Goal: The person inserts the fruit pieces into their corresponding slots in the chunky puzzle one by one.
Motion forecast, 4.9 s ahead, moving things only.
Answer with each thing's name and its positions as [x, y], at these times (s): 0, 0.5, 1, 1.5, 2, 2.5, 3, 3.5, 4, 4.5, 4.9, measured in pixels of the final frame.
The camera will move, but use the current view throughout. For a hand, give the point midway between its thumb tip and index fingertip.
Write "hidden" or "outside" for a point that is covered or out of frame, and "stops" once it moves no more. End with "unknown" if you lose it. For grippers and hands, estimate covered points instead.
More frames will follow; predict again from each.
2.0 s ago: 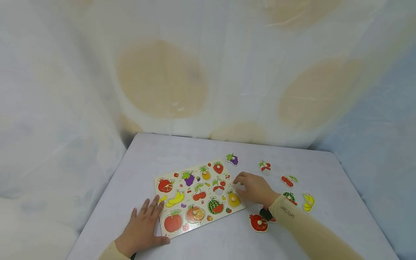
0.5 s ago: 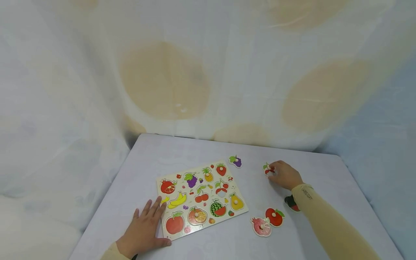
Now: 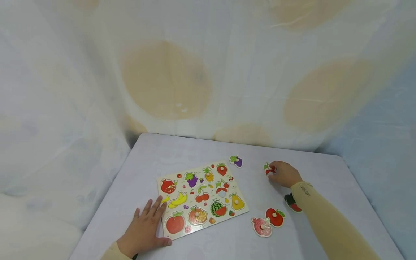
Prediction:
red and white lychee puzzle piece: [270, 170] [269, 169] [268, 170] [259, 172] [242, 180] [227, 188] [223, 189] stops
right hand: [270, 172] [270, 172] [269, 173] [260, 175] [242, 183] [227, 191] [223, 191] [222, 191] [223, 192] [222, 191] [226, 188]

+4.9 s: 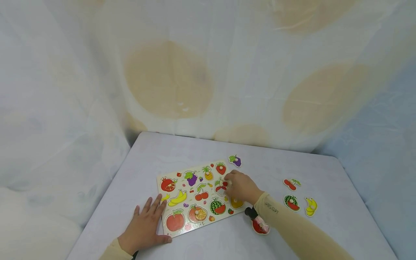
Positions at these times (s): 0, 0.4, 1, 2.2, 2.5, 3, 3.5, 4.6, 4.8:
purple grape puzzle piece: [235, 160] [235, 160] [235, 160] [235, 160] [236, 160] [236, 161] [236, 162] [226, 164] [212, 168]
right hand: [225, 187] [236, 181] [243, 173] [236, 162] [237, 163] [236, 164] [236, 164] [225, 167] [215, 170]

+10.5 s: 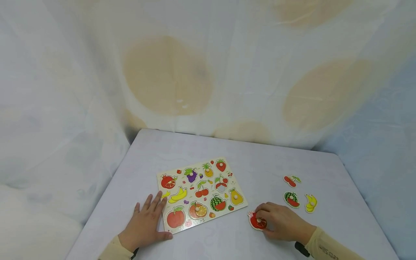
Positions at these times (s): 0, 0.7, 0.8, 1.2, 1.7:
red pomegranate puzzle piece: [258, 221] [244, 200] [239, 197] [221, 186] [202, 178]
right hand: [259, 227] [245, 205] [240, 202] [222, 192] [205, 182]

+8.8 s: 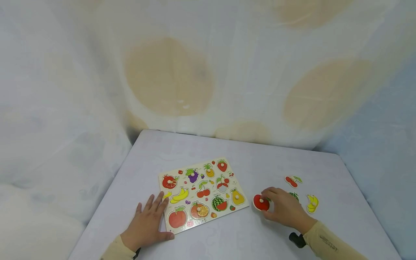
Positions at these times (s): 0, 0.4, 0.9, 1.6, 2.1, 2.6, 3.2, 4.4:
red apple puzzle piece: [261, 203] [234, 202] [205, 204] [180, 215] [178, 219] stops
right hand: [261, 207] [234, 206] [205, 208] [181, 217] [179, 221] stops

